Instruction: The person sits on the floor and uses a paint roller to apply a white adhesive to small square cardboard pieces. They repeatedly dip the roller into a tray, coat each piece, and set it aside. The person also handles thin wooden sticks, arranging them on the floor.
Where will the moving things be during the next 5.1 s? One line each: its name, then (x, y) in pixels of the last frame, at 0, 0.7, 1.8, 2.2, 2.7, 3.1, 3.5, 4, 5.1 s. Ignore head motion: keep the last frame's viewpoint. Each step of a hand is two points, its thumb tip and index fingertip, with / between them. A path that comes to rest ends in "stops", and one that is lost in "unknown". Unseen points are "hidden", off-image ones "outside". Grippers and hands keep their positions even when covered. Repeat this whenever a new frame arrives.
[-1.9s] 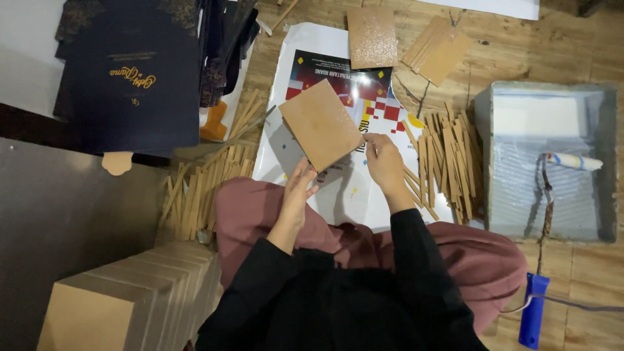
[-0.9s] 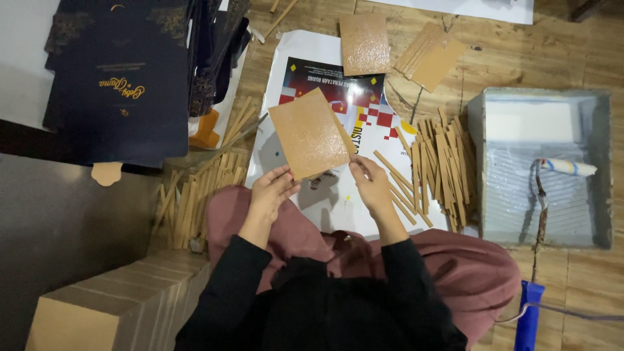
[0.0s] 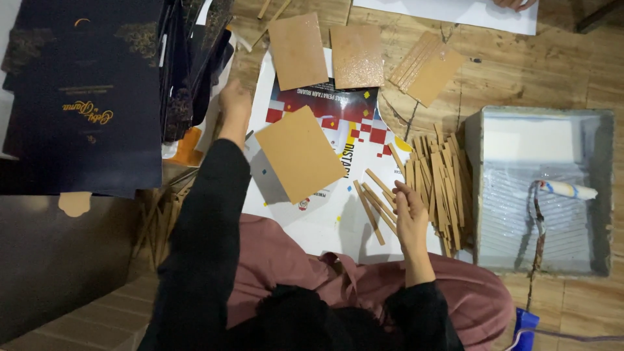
paint roller with blue handle: (540, 246) (547, 263) (556, 237) (384, 240) (351, 243) (347, 234) (362, 241) (368, 250) (328, 232)
left hand: (239, 93)/(247, 87) (273, 196)/(273, 181) (277, 203)/(279, 191) (297, 205)/(295, 201) (304, 207)/(303, 206) stops
right hand: (400, 194)/(396, 182) (527, 299)/(558, 298) (559, 287)/(559, 252) (406, 302)/(392, 264) (352, 292)/(356, 258) (358, 289)/(357, 253) (384, 296)/(368, 260) (390, 306)/(378, 268) (353, 289)/(338, 252)

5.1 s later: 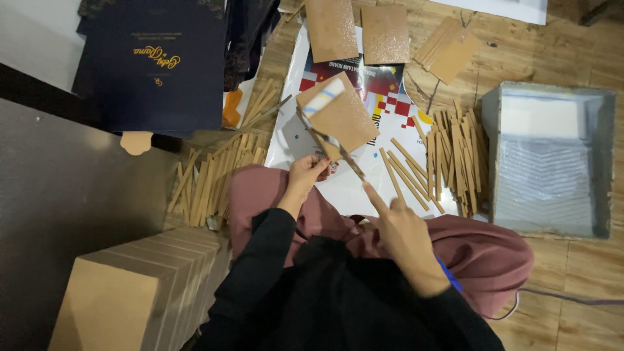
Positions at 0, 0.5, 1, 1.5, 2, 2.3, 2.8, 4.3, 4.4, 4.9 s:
paint roller with blue handle: (355, 170) (342, 153) (373, 220) (402, 241) (386, 181) (367, 139) (553, 185) (534, 229) stops
square brown cardboard piece: (337, 115) (337, 115) (337, 115) (337, 115) (337, 115) (337, 115) (331, 116) (335, 104) (337, 102) (380, 35)
left hand: (329, 160)/(328, 162) (317, 183)/(319, 178) (279, 159)/(284, 152) (280, 160)/(283, 152) (326, 165)/(318, 155) (325, 164)/(315, 151) (331, 161)/(318, 146) (315, 143)/(310, 134) (314, 140)/(310, 133) (351, 70)/(348, 62)
right hand: (377, 219)/(366, 183) (371, 196)/(352, 165) (406, 274)/(386, 237) (420, 297)/(415, 262) (417, 232)/(398, 196) (389, 173)/(378, 148) (556, 225)/(558, 227) (377, 128)/(375, 129) (377, 129)/(373, 130) (452, 134)/(442, 129)

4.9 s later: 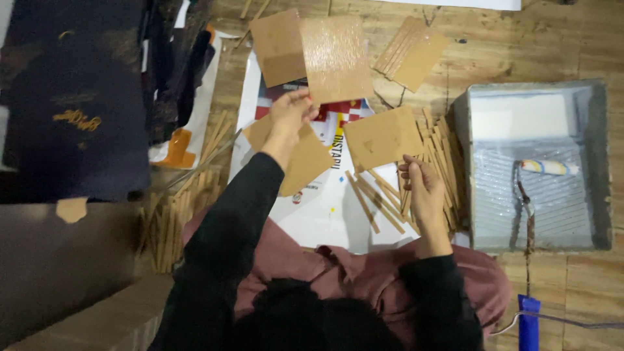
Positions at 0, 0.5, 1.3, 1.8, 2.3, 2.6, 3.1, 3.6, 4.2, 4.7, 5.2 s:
paint roller with blue handle: (530, 231) (530, 231) (530, 231) (530, 231) (530, 231) (541, 255) (571, 236) (359, 229) (361, 232) (337, 190) (356, 225)
square brown cardboard piece: (336, 59) (348, 80) stops
smudged brown cardboard piece: (384, 138) (383, 142) (393, 153) (284, 182) (287, 187) (290, 190) (291, 189) stops
left hand: (309, 100)/(306, 91) (318, 91)/(317, 80) (272, 238)/(276, 226) (265, 231)/(261, 215) (273, 235)/(270, 222) (274, 240)/(271, 224) (280, 233)/(278, 225) (285, 225)/(284, 218) (288, 227)/(283, 217) (291, 227)/(284, 215) (289, 229)/(278, 210)
right hand: (415, 165)/(406, 157) (398, 156)/(427, 143) (441, 155)/(444, 150) (300, 129)/(300, 113) (556, 268)/(574, 261) (542, 280)/(551, 287) (569, 276)/(597, 258) (356, 276)/(329, 252) (351, 272)/(326, 245) (326, 229)/(307, 201) (346, 259)/(322, 233)

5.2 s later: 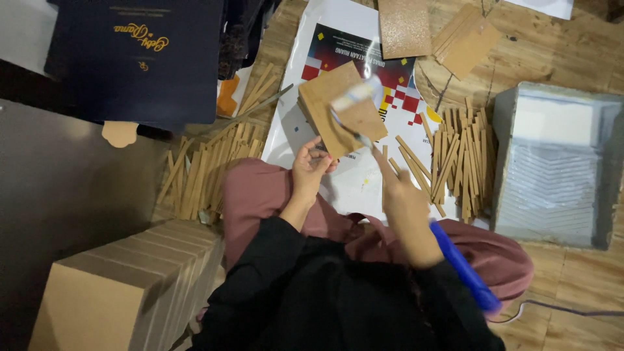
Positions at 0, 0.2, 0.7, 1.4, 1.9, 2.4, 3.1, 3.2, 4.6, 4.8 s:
paint roller with blue handle: (385, 168) (362, 136) (347, 154) (363, 182) (396, 235) (392, 228) (413, 218) (419, 230) (530, 183) (572, 195)
left hand: (329, 157)/(319, 138) (328, 157)/(318, 140) (330, 159)/(324, 149) (273, 124)/(283, 115) (268, 129)/(281, 120) (289, 129)/(290, 125) (323, 143)/(310, 130) (322, 143)/(309, 131) (333, 153)/(314, 139) (335, 154)/(316, 141)
right hand: (393, 181)/(377, 152) (366, 152)/(352, 126) (358, 169)/(341, 140) (375, 199)/(354, 166) (411, 259)/(393, 227) (395, 254)/(387, 218) (413, 240)/(407, 207) (422, 248)/(411, 214) (529, 195)/(544, 185) (568, 203)/(579, 199)

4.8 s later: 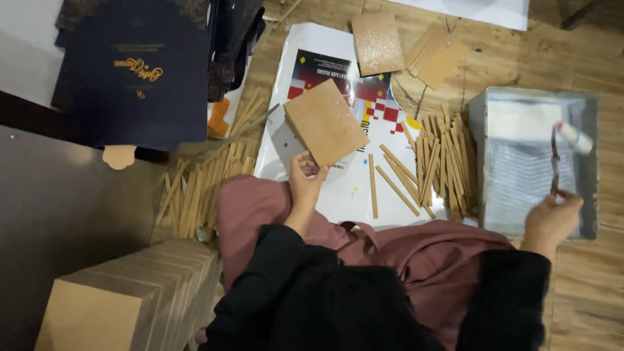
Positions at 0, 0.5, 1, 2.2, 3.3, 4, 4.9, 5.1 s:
paint roller with blue handle: (555, 190) (548, 231) (544, 225) (544, 225) (546, 214) (428, 189) (372, 169) (400, 207)
smudged brown cardboard piece: (327, 124) (330, 130) (314, 113) (311, 46) (316, 44) stops
left hand: (327, 166)/(309, 155) (319, 174)/(310, 168) (299, 157)/(296, 151) (299, 67)/(296, 58) (315, 162)/(300, 145) (318, 160)/(316, 161) (325, 159)/(322, 163) (326, 160)/(323, 166)
right hand: (554, 198)/(562, 194) (549, 237)/(553, 238) (499, 167)/(512, 156) (504, 169)/(507, 163) (551, 235)/(537, 207) (439, 219)/(423, 196) (371, 207)/(374, 169) (413, 241)/(401, 208)

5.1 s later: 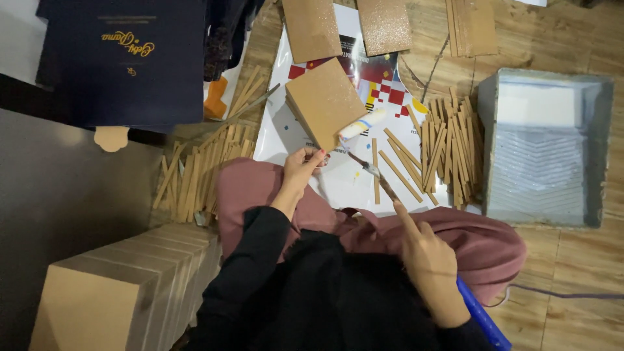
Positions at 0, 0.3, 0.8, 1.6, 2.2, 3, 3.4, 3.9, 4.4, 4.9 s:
paint roller with blue handle: (398, 203) (362, 137) (401, 203) (389, 198) (348, 161) (375, 207) (364, 195) (403, 213) (364, 145) (453, 188)
left hand: (323, 151)/(320, 157) (323, 150)/(320, 155) (324, 151)/(321, 155) (325, 158)/(323, 163) (330, 160)/(324, 162) (317, 181)/(325, 179) (283, 157)/(282, 142) (285, 154)/(285, 142) (290, 159)/(291, 145) (291, 160)/(293, 148)
right hand: (410, 237)/(399, 203) (370, 162)/(361, 132) (412, 236)/(402, 203) (395, 232)/(389, 197) (361, 189)/(348, 159) (389, 235)/(372, 204) (379, 229)/(366, 198) (417, 256)/(407, 215) (377, 170)/(365, 145) (444, 211)/(452, 209)

